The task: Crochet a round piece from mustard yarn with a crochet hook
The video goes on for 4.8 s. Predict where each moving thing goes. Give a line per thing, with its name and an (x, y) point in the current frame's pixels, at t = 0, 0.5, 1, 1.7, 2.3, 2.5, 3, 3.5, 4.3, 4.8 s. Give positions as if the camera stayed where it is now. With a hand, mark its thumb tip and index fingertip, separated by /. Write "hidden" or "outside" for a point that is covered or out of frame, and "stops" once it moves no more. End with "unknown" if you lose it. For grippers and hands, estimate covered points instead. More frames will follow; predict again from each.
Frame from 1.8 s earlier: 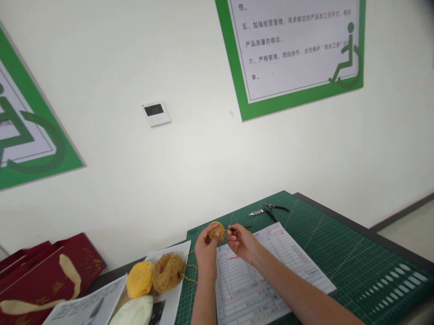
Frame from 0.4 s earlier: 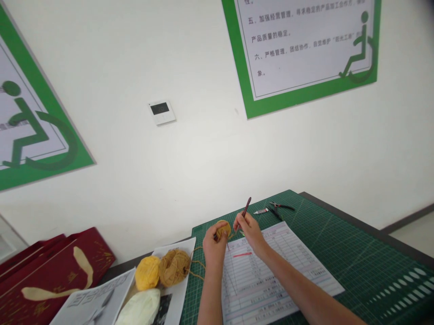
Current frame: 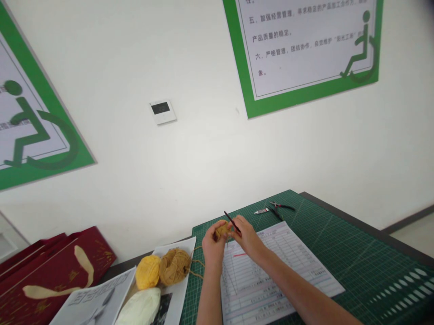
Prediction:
mustard crochet piece: (222, 231) (224, 230) (223, 233) (224, 233) (224, 233) (224, 233) (225, 232) (219, 235) (227, 234) (232, 228)
dark crochet hook: (232, 222) (237, 218) (234, 220) (235, 218) (236, 218) (238, 216) (244, 210) (233, 214) (233, 222) (238, 217)
left hand: (222, 225)/(221, 219) (223, 226)/(223, 222) (219, 225)/(218, 219) (219, 225)/(218, 220) (220, 224)/(219, 219) (222, 225)/(220, 220) (225, 226)/(223, 221) (223, 227)/(222, 223) (229, 229)/(234, 229) (222, 225)/(224, 223)
right hand: (227, 229)/(226, 225) (228, 225)/(225, 224) (230, 224)/(227, 223) (229, 225)/(226, 223) (228, 226)/(226, 224) (229, 224)/(226, 224) (235, 213)/(230, 213) (229, 222)/(224, 222) (226, 226)/(225, 225) (230, 221)/(228, 223)

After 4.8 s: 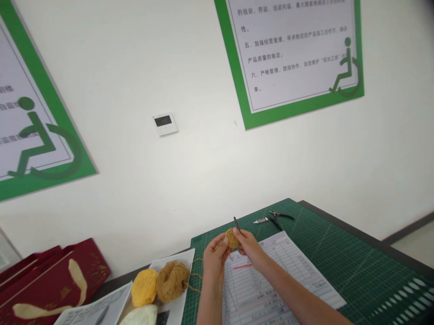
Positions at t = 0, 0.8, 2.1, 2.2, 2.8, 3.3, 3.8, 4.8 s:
mustard crochet piece: (232, 239) (227, 240) (226, 250) (225, 247) (225, 247) (232, 246) (231, 246) (229, 248)
dark crochet hook: (238, 227) (236, 231) (238, 237) (237, 236) (238, 236) (239, 236) (238, 237) (243, 235)
right hand: (230, 231)/(228, 233) (227, 234)/(226, 233) (229, 244)/(226, 243) (229, 244)/(227, 241) (230, 244)/(229, 239) (231, 242)/(230, 241) (231, 242)/(229, 242) (234, 241)/(234, 237)

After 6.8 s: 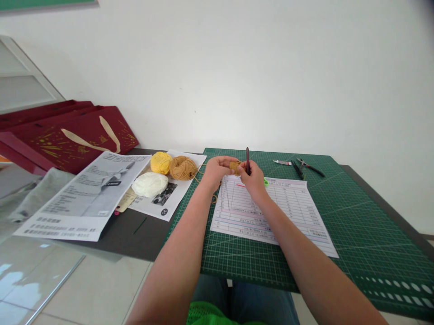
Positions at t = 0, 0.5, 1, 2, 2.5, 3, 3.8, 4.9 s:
mustard crochet piece: (235, 168) (234, 168) (235, 167) (233, 167) (234, 166) (230, 167) (229, 170) (234, 179)
dark crochet hook: (248, 161) (247, 162) (250, 160) (239, 163) (257, 156) (270, 159) (251, 172) hidden
pink plastic yarn needle: (241, 185) (241, 185) (241, 185) (241, 185) (241, 185) (241, 185) (241, 185) (245, 160)
left hand: (236, 160)/(238, 158) (236, 161)/(237, 159) (237, 161)/(238, 160) (233, 157)/(232, 152) (230, 155)/(229, 151) (226, 153)/(226, 152) (227, 156)/(225, 153) (235, 162)/(234, 159)
right hand: (237, 165)/(238, 164) (237, 165)/(238, 162) (238, 164)/(240, 161) (234, 165)/(233, 162) (254, 152)/(246, 154) (259, 156)/(256, 158) (248, 176)/(251, 171) (241, 162)/(239, 160)

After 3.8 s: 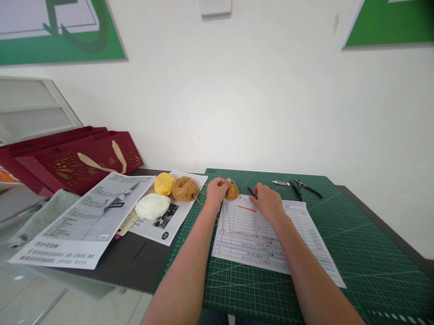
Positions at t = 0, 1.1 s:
mustard crochet piece: (231, 191) (237, 201)
pink plastic yarn needle: (247, 209) (247, 183)
left hand: (229, 177)/(228, 174) (237, 184)/(236, 180)
right hand: (250, 197)/(252, 192) (243, 183)/(240, 181)

